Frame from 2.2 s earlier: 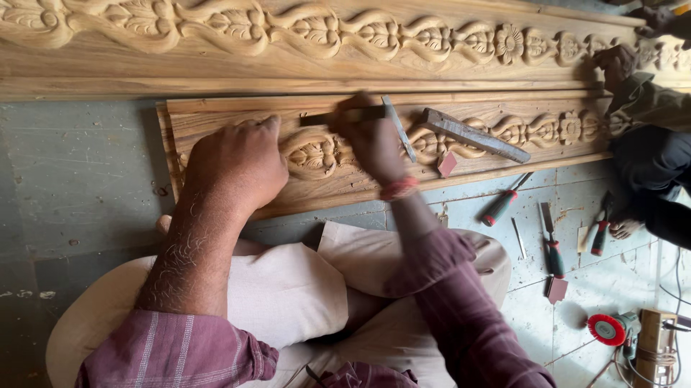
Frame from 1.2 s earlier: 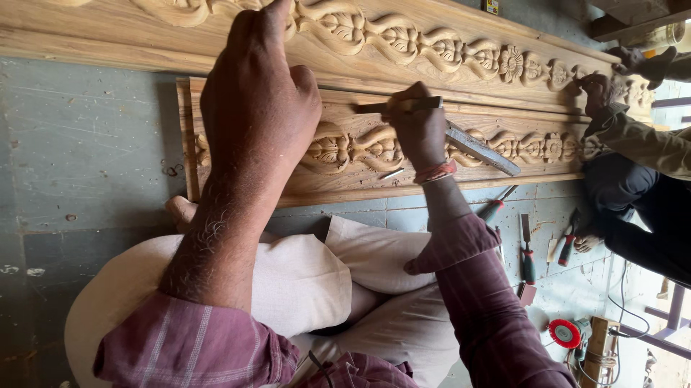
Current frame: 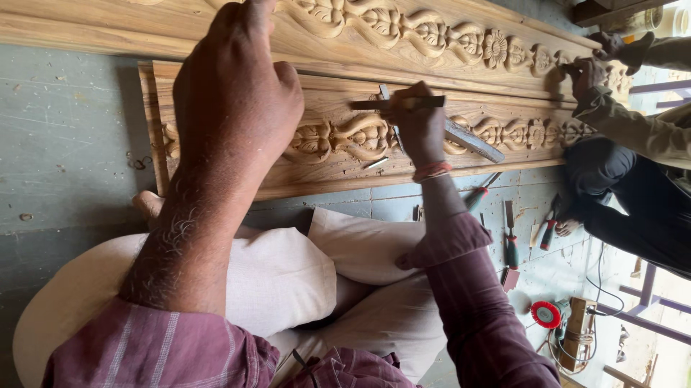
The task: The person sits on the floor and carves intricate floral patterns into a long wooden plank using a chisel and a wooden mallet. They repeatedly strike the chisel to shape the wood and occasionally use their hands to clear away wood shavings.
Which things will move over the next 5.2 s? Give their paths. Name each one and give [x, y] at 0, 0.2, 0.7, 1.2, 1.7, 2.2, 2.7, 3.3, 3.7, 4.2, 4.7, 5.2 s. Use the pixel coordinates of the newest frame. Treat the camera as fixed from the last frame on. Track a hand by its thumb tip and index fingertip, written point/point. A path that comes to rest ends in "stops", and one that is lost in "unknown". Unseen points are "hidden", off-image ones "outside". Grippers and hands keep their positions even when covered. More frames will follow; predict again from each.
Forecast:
flat chisel with tape-wrapped middle: [397, 103] [388, 105] [401, 107] [429, 101] [431, 103] [423, 100] [428, 94] [392, 114] [389, 117] [417, 115] [368, 152] [392, 135]
left hand: [268, 65]/outside [275, 67]/outside [277, 70]/[277, 15] [275, 77]/[276, 15] [272, 88]/[272, 29] [276, 88]/[278, 29] [279, 89]/[281, 33] [286, 93]/[288, 39] [285, 95]/[287, 40] [287, 97]/[290, 47] [281, 101]/[287, 61] [289, 101]/[298, 63]
right hand: [386, 95]/[393, 95] [376, 95]/[381, 96] [393, 103]/[397, 103] [417, 98]/[419, 96] [416, 100]/[418, 98] [412, 98]/[409, 98] [415, 92]/[417, 89] [381, 110]/[386, 110] [376, 112]/[381, 108] [402, 112]/[407, 113] [364, 150]/[366, 144] [385, 138]/[387, 139]

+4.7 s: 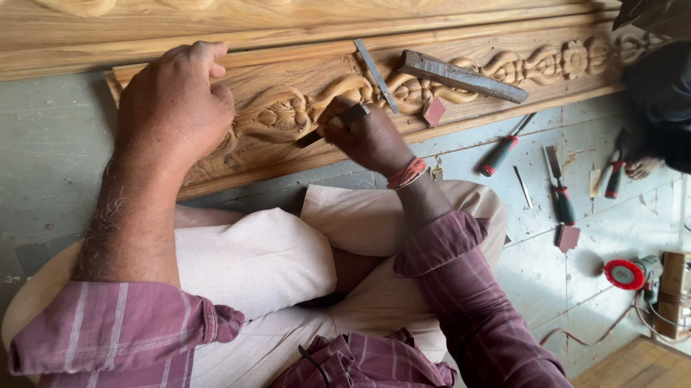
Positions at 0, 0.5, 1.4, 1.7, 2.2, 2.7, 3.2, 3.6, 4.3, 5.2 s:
flat chisel with tape-wrapped middle: [333, 125] [356, 102] [330, 132] [368, 129] [370, 132] [314, 146] [340, 136] [408, 124] [358, 127] [388, 112]
small thin steel gouge: hidden hidden [370, 119] [374, 119] [379, 119] [385, 120] [385, 120] [401, 108] [426, 105] [426, 105]
left hand: [213, 90]/[214, 48] [221, 88]/[226, 47] [222, 98]/[229, 57] [223, 102]/[228, 61] [235, 114]/[237, 77] [246, 122]/[249, 87] [241, 122]/[250, 87] [243, 125]/[249, 85] [245, 124]/[256, 85] [243, 129]/[252, 89]
right hand: [327, 123]/[329, 117] [348, 107]/[353, 107] [332, 135]/[336, 132] [363, 132]/[365, 128] [359, 126]/[359, 130] [313, 148]/[317, 145] [334, 138]/[339, 134] [400, 122]/[401, 121] [347, 130]/[350, 130] [378, 112]/[379, 112]

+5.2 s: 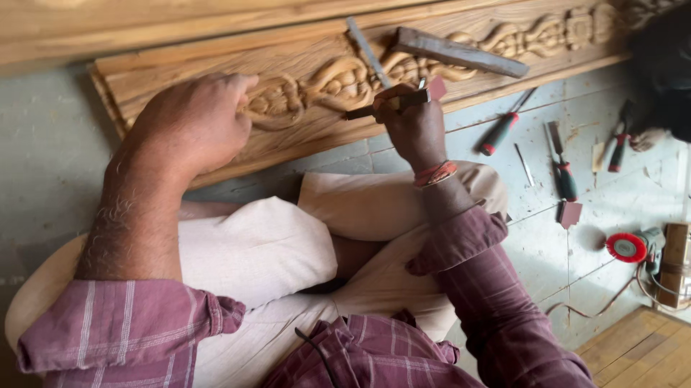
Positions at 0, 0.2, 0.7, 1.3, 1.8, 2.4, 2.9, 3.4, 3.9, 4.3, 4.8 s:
flat chisel with tape-wrapped middle: [388, 105] [420, 104] [471, 95] [486, 110] [391, 130] [293, 73] [231, 60] [225, 42] [217, 15] hidden hidden
folded red sandpaper piece: [436, 88] [436, 88] [436, 88] [436, 88] [436, 88] [457, 100] hidden hidden hidden [308, 113] [308, 107]
left hand: [241, 122]/[251, 82] [241, 121]/[254, 82] [329, 177]/[326, 141] [383, 179]/[361, 145] [368, 168]/[356, 142] [268, 109]/[260, 109] [212, 85]/[210, 90] [227, 28]/[209, 19] [232, 14]/[219, 0] [232, 14]/[224, 5] [241, 21]/[235, 14]
right hand: [378, 104]/[379, 105] [410, 96]/[409, 94] [478, 86]/[468, 87] [491, 104]/[480, 100] [382, 125]/[382, 140] [430, 106]/[431, 97] [447, 79]/[451, 96] [307, 118]/[299, 112] [287, 134]/[282, 129] [303, 113]/[299, 99] [303, 101]/[300, 93]

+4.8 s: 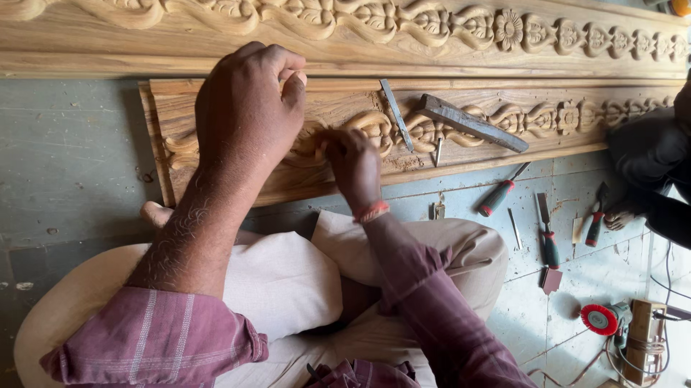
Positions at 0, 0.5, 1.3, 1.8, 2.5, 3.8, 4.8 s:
left hand: [296, 80]/[291, 74] [297, 86]/[293, 82] [299, 82]/[293, 75] [306, 78]/[299, 69] [307, 89]/[300, 75] [309, 85]/[301, 73] [309, 95]/[300, 88]
right hand: [327, 144]/[325, 136] [325, 136]/[325, 126] [304, 130]/[301, 120] [301, 129]/[299, 110] [301, 115]/[307, 102] [290, 108]/[293, 101] [332, 108]/[333, 111]

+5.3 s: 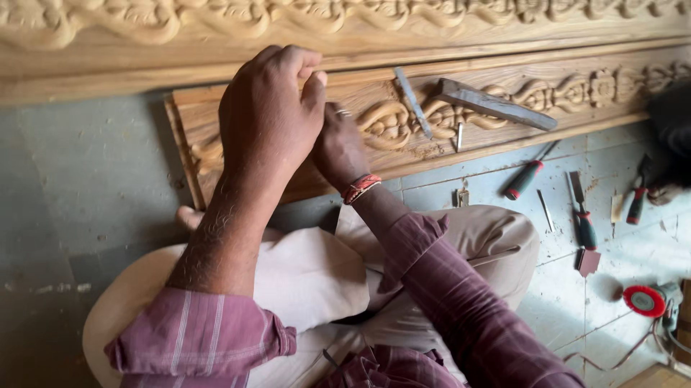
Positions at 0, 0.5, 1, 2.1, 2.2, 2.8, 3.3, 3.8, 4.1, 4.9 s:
flat grey steel chisel: [412, 102] [412, 102] [412, 102] [412, 102] [412, 89] [312, 122] hidden hidden hidden [230, 164]
left hand: [319, 80]/[308, 69] [314, 79]/[307, 69] [307, 81]/[303, 74] [295, 89]/[285, 82] [299, 86]/[289, 79] [292, 69]/[283, 60] [296, 70]/[284, 59] [296, 70]/[287, 58] [298, 69]/[289, 59] [283, 51]/[268, 42]
right hand: [315, 131]/[313, 116] [308, 128]/[301, 105] [296, 125]/[293, 99] [434, 103]/[434, 100] [416, 100]/[421, 98] [339, 124]/[332, 110] [310, 131]/[309, 118] [338, 104]/[339, 105] [315, 123]/[316, 118] [301, 148]/[307, 138]

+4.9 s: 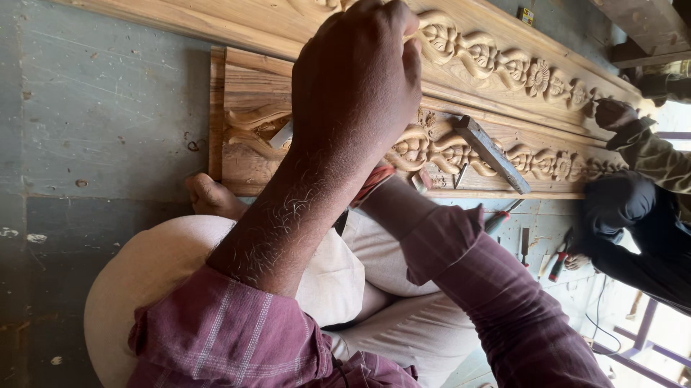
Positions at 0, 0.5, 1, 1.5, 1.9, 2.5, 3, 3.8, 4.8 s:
flat grey steel chisel: [282, 135] [286, 136] [283, 139] [319, 137] [348, 135] [390, 132] [389, 146] [388, 171] hidden
left hand: [410, 40]/[399, 25] [414, 22]/[397, 20] [414, 32]/[397, 25] [414, 50]/[401, 32] [419, 52]/[411, 31] [416, 51]/[411, 36] [412, 47]/[406, 33] [404, 52]/[402, 46] [408, 61]/[400, 45]
right hand: [332, 140]/[341, 133] [335, 138]/[343, 127] [335, 129]/[342, 116] [375, 110]/[379, 99] [388, 107]/[393, 107] [399, 140]/[394, 136] [362, 108]/[372, 107] [380, 171]/[380, 162] [349, 165]/[336, 160]

